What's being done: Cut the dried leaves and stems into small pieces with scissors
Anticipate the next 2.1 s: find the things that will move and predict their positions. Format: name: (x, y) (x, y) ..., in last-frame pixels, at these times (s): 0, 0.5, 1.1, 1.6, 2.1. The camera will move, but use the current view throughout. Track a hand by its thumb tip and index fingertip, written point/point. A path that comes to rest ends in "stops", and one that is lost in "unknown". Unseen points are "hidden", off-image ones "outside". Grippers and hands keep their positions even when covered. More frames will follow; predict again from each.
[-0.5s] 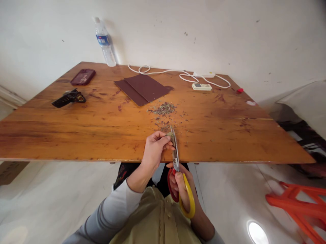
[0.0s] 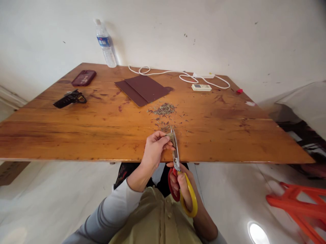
small bunch of dried leaves: (170, 136) (170, 137) (171, 138) (169, 136) (160, 134)
left hand: (171, 137)/(167, 140) (172, 137)/(167, 139) (173, 139)/(167, 140) (171, 137)/(166, 140) (160, 135)/(158, 141)

